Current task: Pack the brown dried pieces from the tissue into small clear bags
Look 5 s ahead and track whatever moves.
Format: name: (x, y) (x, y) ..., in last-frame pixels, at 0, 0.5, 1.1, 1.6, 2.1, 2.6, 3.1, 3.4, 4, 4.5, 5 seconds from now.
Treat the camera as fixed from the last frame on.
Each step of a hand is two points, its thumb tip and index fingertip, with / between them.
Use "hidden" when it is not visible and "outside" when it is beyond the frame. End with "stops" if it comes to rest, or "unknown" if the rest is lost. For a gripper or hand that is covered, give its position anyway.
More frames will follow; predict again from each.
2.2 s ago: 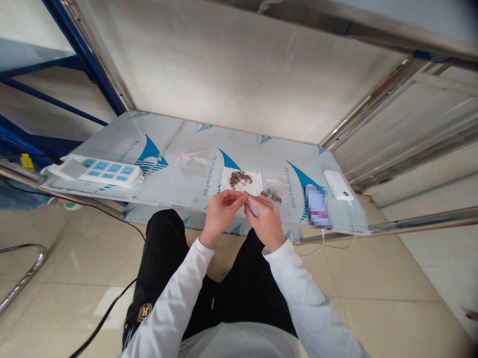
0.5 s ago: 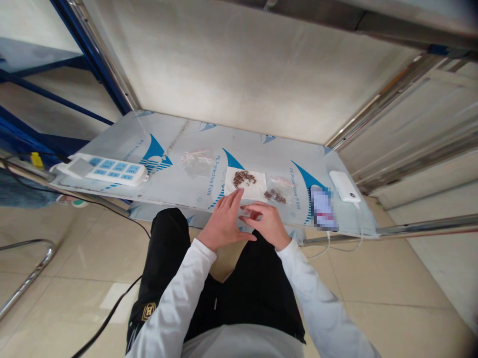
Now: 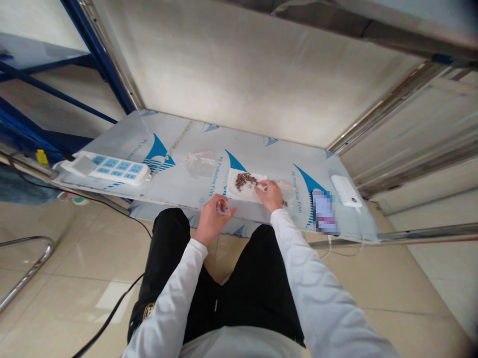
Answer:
small clear zip bag: (223, 208) (223, 207) (221, 207) (222, 204) (234, 204) (228, 208) (221, 207) (221, 206) (221, 205) (229, 208) (233, 211)
pinch of brown dried pieces: hidden hidden (243, 180) (246, 179) (235, 198) hidden hidden hidden hidden hidden hidden
pinch of brown dried pieces: hidden hidden hidden hidden hidden hidden hidden (240, 184) (242, 182) (226, 203) hidden
left hand: (233, 208)/(228, 202) (233, 207)/(228, 201) (231, 208)/(227, 201) (231, 204)/(228, 198) (242, 206)/(243, 197) (234, 210)/(233, 201) (228, 207)/(226, 200) (229, 208)/(226, 201) (228, 206)/(226, 200) (236, 211)/(232, 202) (231, 199)/(232, 200)
right hand: (256, 187)/(258, 185) (253, 186)/(254, 185) (246, 180)/(240, 177) (248, 178)/(243, 174) (238, 200)/(235, 196) (237, 202)/(236, 198) (240, 189)/(240, 190) (240, 186)/(239, 186) (243, 183)/(241, 183) (226, 209)/(224, 201) (243, 203)/(241, 202)

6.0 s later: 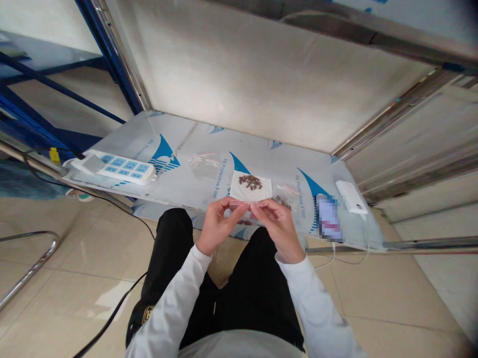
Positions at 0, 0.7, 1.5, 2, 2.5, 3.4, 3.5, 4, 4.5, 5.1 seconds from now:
small clear zip bag: (246, 216) (256, 230) (257, 228) (283, 197) stops
small clear zip bag: hidden hidden hidden hidden hidden (196, 167) (193, 166) (249, 190) (255, 195) (259, 212)
left hand: (248, 207)/(247, 207) (260, 221)/(257, 223) (249, 215)/(250, 223) (202, 174)/(193, 170) unknown
right hand: (252, 209)/(253, 209) (260, 222)/(259, 224) (266, 215)/(259, 216) (297, 188)/(307, 183) (283, 221)/(284, 212) (266, 220)/(261, 215) (265, 220)/(261, 215) (262, 198)/(258, 196) (263, 207)/(256, 207) (264, 216)/(254, 211)

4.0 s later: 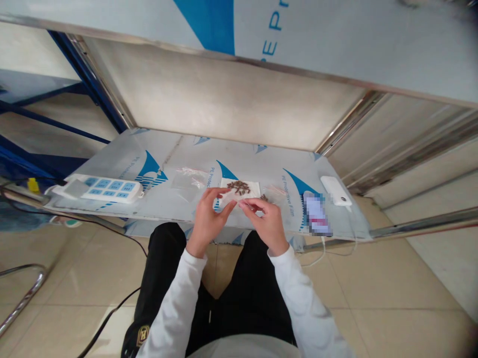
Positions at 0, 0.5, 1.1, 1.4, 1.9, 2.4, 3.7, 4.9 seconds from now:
small clear zip bag: (230, 198) (238, 201) (245, 217) (243, 219) (223, 210) (223, 211) (220, 212) (214, 211)
pinch of brown dried pieces: hidden hidden hidden hidden (245, 189) (246, 188) (248, 172) (247, 184)
left hand: (234, 201)/(230, 196) (246, 209)/(247, 209) (241, 225)/(241, 223) (249, 230)/(248, 208) (236, 213)/(226, 205) (232, 212)/(225, 207) (228, 210)/(224, 206) (223, 207)/(218, 204)
right hand: (243, 204)/(239, 202) (245, 212)/(240, 213) (249, 220)/(240, 217) (240, 218)/(237, 217) (247, 191)/(244, 189) (249, 191)/(246, 190) (249, 175)/(247, 172) (246, 184)/(243, 184)

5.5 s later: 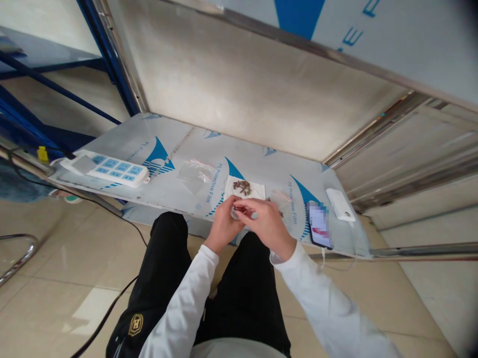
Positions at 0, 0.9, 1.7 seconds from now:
small clear zip bag: (236, 213) (224, 208) (237, 209)
left hand: (245, 215)/(243, 210) (235, 208)/(230, 203) (246, 215)/(240, 200)
right hand: (237, 213)/(231, 208) (249, 193)/(247, 193) (246, 211)/(245, 213)

